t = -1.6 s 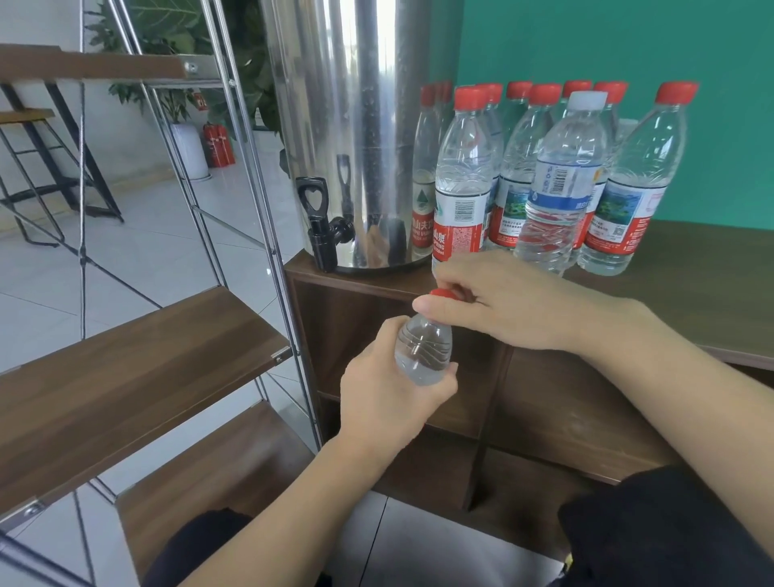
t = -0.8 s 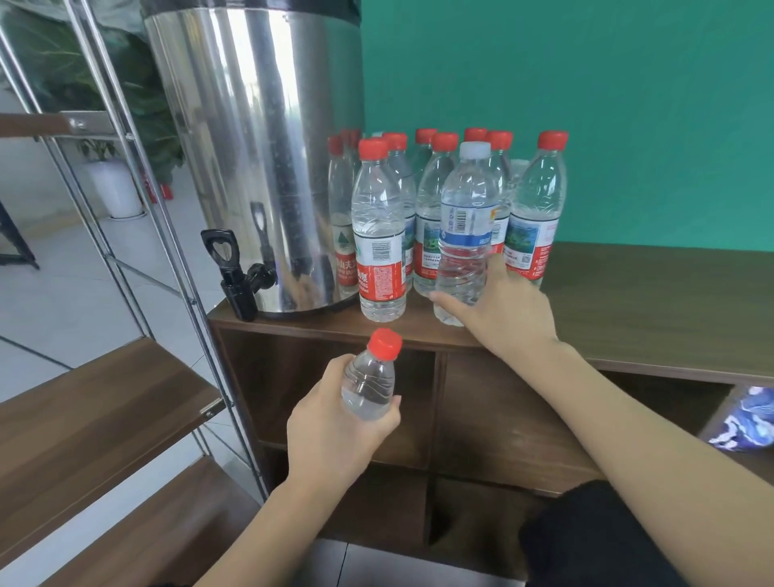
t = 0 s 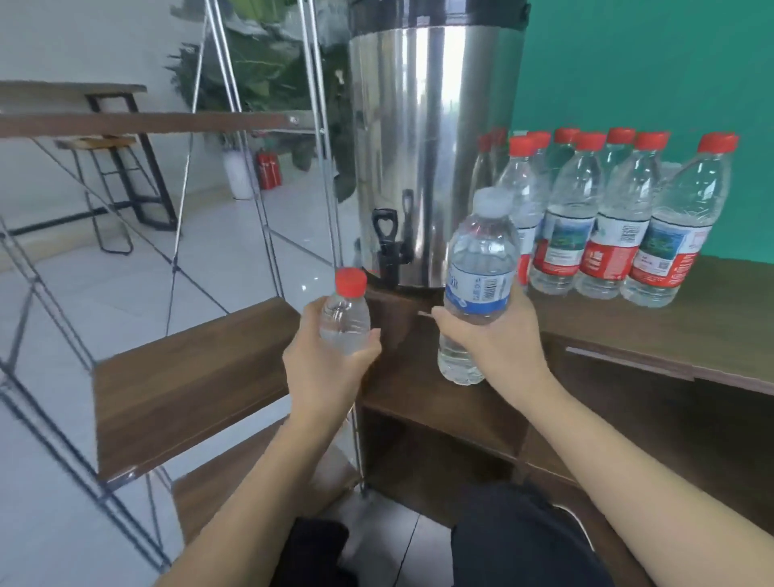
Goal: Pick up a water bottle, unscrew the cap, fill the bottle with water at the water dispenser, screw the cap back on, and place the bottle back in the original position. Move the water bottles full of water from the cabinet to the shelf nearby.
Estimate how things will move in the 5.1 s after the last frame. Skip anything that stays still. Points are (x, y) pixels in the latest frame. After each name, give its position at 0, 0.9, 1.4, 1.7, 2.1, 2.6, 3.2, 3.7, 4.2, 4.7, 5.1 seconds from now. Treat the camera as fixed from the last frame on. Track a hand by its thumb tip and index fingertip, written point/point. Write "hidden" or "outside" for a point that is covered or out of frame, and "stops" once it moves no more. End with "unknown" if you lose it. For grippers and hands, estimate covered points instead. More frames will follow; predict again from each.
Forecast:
red-capped water bottle: (343, 333) (126, 359) (129, 350) (110, 322) (104, 307) stops
white-capped bottle with blue label: (478, 288) (225, 323) (223, 318) (198, 297) (188, 284) stops
red-capped water bottle: (520, 206) (520, 206) (520, 206) (520, 206) (520, 206) (520, 206) (520, 206) (520, 206) (555, 237) (567, 230) (558, 233)
left hand: (378, 329)/(336, 299) (157, 340)/(115, 330) (182, 385)/(122, 359) (157, 355)/(104, 340) (146, 341)/(98, 323) (168, 360)/(118, 350) (389, 375)/(370, 330) (496, 315)/(482, 264) (501, 315)/(482, 263) (585, 277)/(530, 242) (577, 261)/(530, 234)
right hand: (436, 313)/(465, 275) (210, 356)/(223, 329) (222, 380)/(241, 335) (197, 350)/(212, 313) (191, 330)/(202, 298) (218, 336)/(230, 315) (416, 361)/(422, 324) (499, 267)/(540, 251) (514, 286)/(546, 250) (673, 258)/(728, 237) (648, 272)/(673, 242)

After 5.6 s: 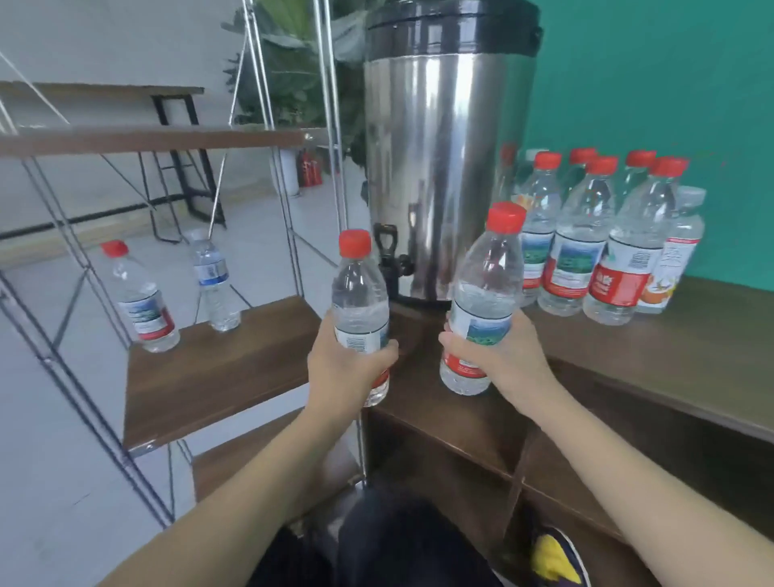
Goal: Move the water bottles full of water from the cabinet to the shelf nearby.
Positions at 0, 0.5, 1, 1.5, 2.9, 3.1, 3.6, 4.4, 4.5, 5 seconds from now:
red-capped water bottle: (360, 320) (185, 335) (185, 335) (157, 322) (143, 321) stops
red-capped water bottle: (483, 300) (278, 316) (278, 309) (272, 278) (272, 265) stops
red-capped water bottle: (634, 243) (634, 243) (634, 243) (634, 243) (634, 243) (634, 243) (638, 246) (584, 260) (588, 258) (579, 261)
gray-capped bottle with fruit label: (671, 252) (671, 252) (671, 252) (671, 252) (671, 252) (671, 252) (671, 252) (671, 252) (671, 252) (689, 248)
left hand: (396, 345)/(367, 315) (220, 353)/(188, 331) (228, 364)/(178, 340) (195, 358)/(145, 336) (312, 386)/(296, 342) (406, 367)/(399, 314) (538, 327)/(535, 279) (578, 334)/(547, 270) (605, 332)/(564, 273) (613, 295)/(573, 260)
right hand: (443, 341)/(462, 303) (258, 348)/(271, 320) (267, 356)/(286, 318) (266, 318)/(282, 291) (342, 384)/(354, 351) (444, 351)/(458, 323) (609, 276)/(655, 265) (593, 312)/(607, 278) (631, 297)/(658, 270) (630, 272)/(668, 252)

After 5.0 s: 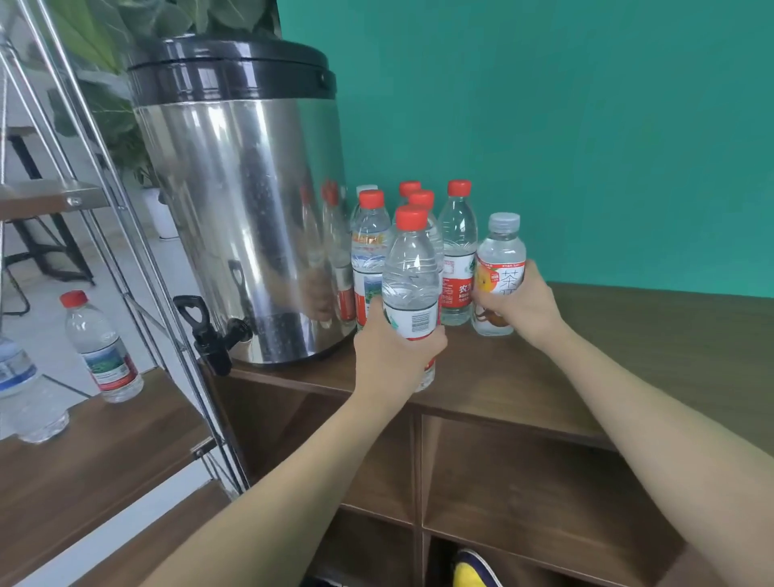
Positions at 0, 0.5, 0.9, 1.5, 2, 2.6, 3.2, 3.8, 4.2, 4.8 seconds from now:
red-capped water bottle: (411, 299) (205, 409) outside outside outside outside stops
gray-capped bottle with fruit label: (498, 275) (346, 373) (118, 451) (103, 421) (120, 379) stops
red-capped water bottle: (431, 236) (431, 236) (431, 236) (431, 236) (431, 236) (431, 236) (431, 236) (414, 276) (384, 302) (390, 297)
left hand: (447, 328)/(408, 297) (285, 419)/(246, 386) (53, 504)/outside (62, 482)/outside (57, 446)/outside (59, 462)/outside (256, 461)/(244, 400) (362, 380)/(354, 334) (347, 375)/(347, 323) (427, 319)/(388, 285)
right hand: (470, 295)/(500, 269) (315, 403)/(337, 349) (100, 493)/(128, 427) (84, 470)/(114, 411) (108, 424)/(136, 380) (119, 440)/(139, 397) (305, 448)/(327, 418) (400, 325)/(432, 291) (373, 366)/(394, 312) (436, 291)/(460, 261)

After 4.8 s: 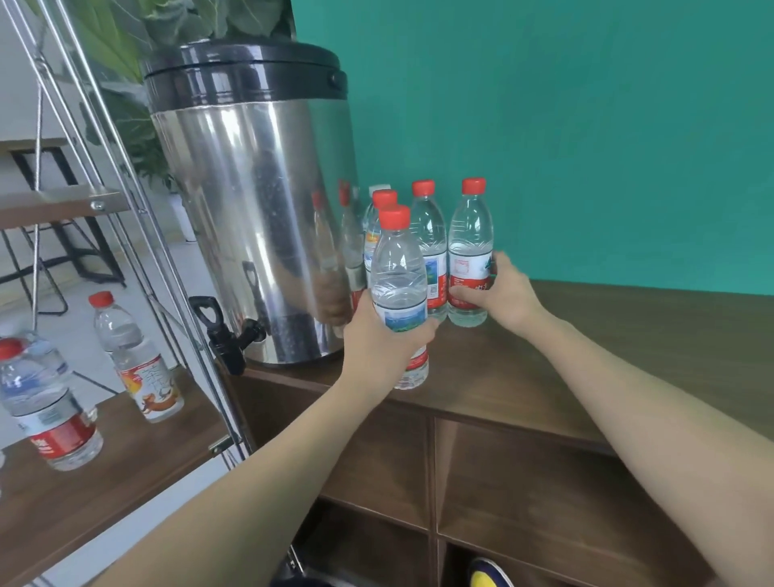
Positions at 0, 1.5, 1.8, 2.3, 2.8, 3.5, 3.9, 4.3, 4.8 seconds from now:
red-capped water bottle: (400, 298) outside outside outside stops
red-capped water bottle: (469, 253) (39, 443) (39, 441) (39, 449) stops
red-capped water bottle: (377, 236) (377, 236) (377, 236) (377, 236) (377, 236) (385, 286) (339, 324) (162, 441) (144, 390)
left hand: (440, 321)/(401, 286) outside outside (80, 569)/(11, 512) (333, 430)/(326, 355) (325, 401)/(322, 339) (284, 454)/(280, 389) (106, 541)/(92, 482) (78, 534)/(72, 481)
right hand: (450, 292)/(476, 261) (2, 494)/(41, 441) outside/(41, 442) (91, 551)/(123, 464) (380, 387)/(398, 331) (365, 340)/(393, 304) (301, 357)/(334, 317) (129, 468)/(158, 420) (107, 409)/(145, 374)

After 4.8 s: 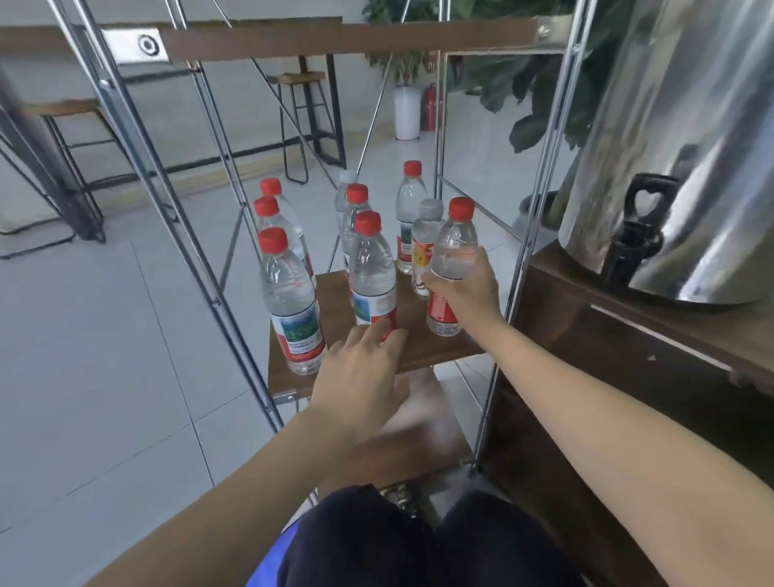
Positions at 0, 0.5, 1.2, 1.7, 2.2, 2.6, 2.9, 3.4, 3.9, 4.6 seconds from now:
left hand: (405, 376)/(401, 329) (432, 373)/(426, 322) outside outside (768, 340)/outside outside outside outside outside outside
right hand: (420, 275)/(449, 253) (457, 336)/(471, 302) outside outside outside outside outside outside outside outside

